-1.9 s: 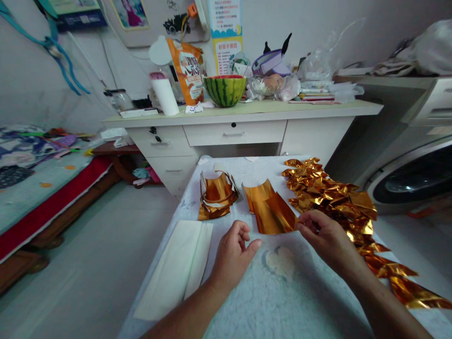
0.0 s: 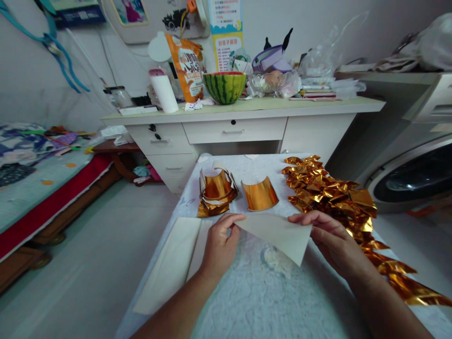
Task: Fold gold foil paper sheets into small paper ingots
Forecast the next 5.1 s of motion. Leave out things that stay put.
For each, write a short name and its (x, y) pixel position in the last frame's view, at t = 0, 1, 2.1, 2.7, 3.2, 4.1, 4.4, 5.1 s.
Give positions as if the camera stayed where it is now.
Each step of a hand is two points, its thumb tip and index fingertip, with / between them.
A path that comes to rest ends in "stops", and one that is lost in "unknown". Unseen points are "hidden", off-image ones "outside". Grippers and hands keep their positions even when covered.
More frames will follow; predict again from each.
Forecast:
gold foil paper sheet: (278, 234) (269, 252) (269, 251) (271, 250) (273, 248) (274, 250) (274, 250) (269, 249)
left hand: (238, 226)/(247, 218) (252, 244)/(261, 239) (255, 247)/(259, 226) (257, 246)/(258, 229) (256, 239)/(254, 240) (255, 238)/(256, 242) (255, 238)/(256, 242) (250, 239)/(252, 248)
right hand: (307, 226)/(305, 226) (289, 255)/(289, 262) (279, 237)/(282, 238) (284, 242)/(292, 244) (285, 237)/(289, 241) (284, 237)/(290, 243) (284, 237)/(289, 243) (277, 238)/(281, 240)

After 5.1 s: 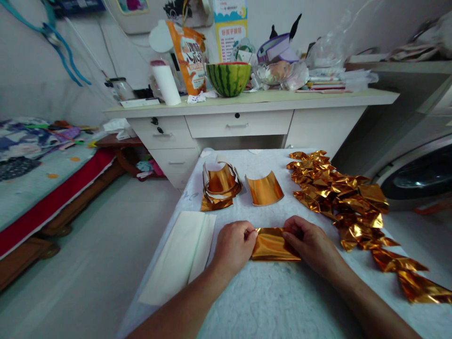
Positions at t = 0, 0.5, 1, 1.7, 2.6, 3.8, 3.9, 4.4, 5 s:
left hand: (254, 234)/(257, 242) (250, 235)/(253, 230) (257, 241)/(263, 243) (260, 263)/(262, 243) (259, 265)/(262, 245) (264, 273)/(258, 260) (265, 275)/(259, 258) (265, 273)/(260, 257) (258, 250)/(258, 257)
right hand: (282, 233)/(286, 235) (281, 232)/(286, 231) (281, 235)/(274, 243) (263, 254)/(273, 240) (296, 251)/(292, 225) (296, 253)/(286, 248) (297, 255)/(290, 252) (280, 254)/(280, 259) (283, 247)/(283, 253)

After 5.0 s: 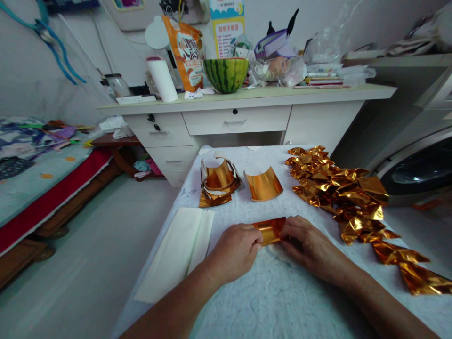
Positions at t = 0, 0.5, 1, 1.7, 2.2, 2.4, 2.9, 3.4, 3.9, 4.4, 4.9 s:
left hand: (257, 245)/(258, 252) (256, 245)/(257, 252) (255, 239)/(250, 245) (250, 239)/(249, 246) (252, 238)/(250, 244) (252, 239)/(250, 244) (252, 238)/(250, 242) (250, 239)/(256, 244) (248, 239)/(252, 238) (253, 241)/(252, 239) (251, 240)/(250, 229)
right hand: (283, 241)/(284, 247) (286, 242)/(285, 248) (286, 234)/(287, 242) (287, 235)/(291, 243) (287, 235)/(291, 243) (286, 235)/(291, 244) (287, 236)/(291, 243) (285, 235)/(286, 243) (269, 238)/(277, 240) (264, 238)/(275, 235) (263, 238)/(275, 234)

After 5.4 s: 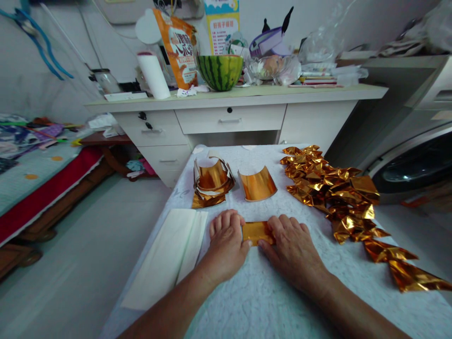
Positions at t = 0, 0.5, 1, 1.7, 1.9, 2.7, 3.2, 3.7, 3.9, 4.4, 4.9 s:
gold foil paper sheet: (261, 233) (264, 233) (264, 234) (264, 236) (266, 235) (267, 236) (268, 236) (270, 237) (269, 233) stops
left hand: (244, 241)/(244, 228) (243, 242)/(244, 229) (243, 242)/(245, 220) (244, 241)/(247, 230) (246, 242)/(249, 236) (246, 246)/(251, 246) (249, 245)/(251, 246) (250, 245)/(249, 247) (251, 240)/(249, 243) stops
right hand: (262, 239)/(269, 233) (283, 237)/(284, 225) (290, 236)/(286, 225) (285, 239)/(282, 237) (286, 240)/(285, 240) (291, 242)/(285, 242) (287, 244)/(282, 240) (287, 240)/(288, 245) (283, 234)/(284, 239) (285, 235)/(286, 241) (285, 237)/(288, 238)

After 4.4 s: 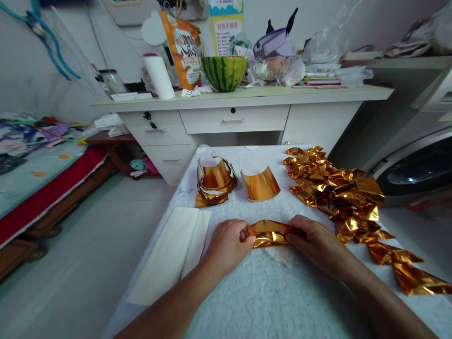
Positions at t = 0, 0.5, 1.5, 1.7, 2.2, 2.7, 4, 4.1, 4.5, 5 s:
left hand: (250, 238)/(248, 244) (252, 237)/(248, 243) (253, 242)/(248, 238) (253, 241)/(250, 236) (254, 242)/(248, 236) stops
right hand: (287, 235)/(289, 241) (288, 237)/(291, 238) (288, 238)/(286, 229) (288, 237)/(286, 230) (288, 236)/(291, 242) (286, 233)/(289, 240) (287, 232)/(284, 234) stops

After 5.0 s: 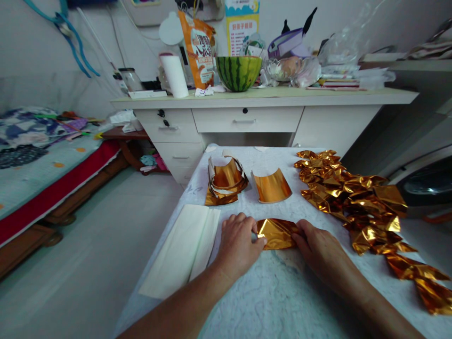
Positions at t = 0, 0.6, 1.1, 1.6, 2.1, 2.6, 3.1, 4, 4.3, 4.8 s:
left hand: (262, 240)/(256, 236) (261, 240)/(261, 233) (266, 242)/(272, 247) (271, 259)/(276, 246) (270, 262)/(274, 249) (270, 272)/(267, 250) (269, 273)/(268, 252) (267, 254)/(269, 253) (273, 252)/(272, 247) (266, 239)/(267, 245)
right hand: (296, 234)/(295, 238) (295, 234)/(294, 235) (295, 233)/(298, 230) (302, 236)/(304, 233) (287, 239)/(282, 244) (277, 241)/(280, 242) (284, 242)/(286, 235) (310, 239)/(306, 235) (302, 248)/(288, 240) (298, 237)/(290, 235)

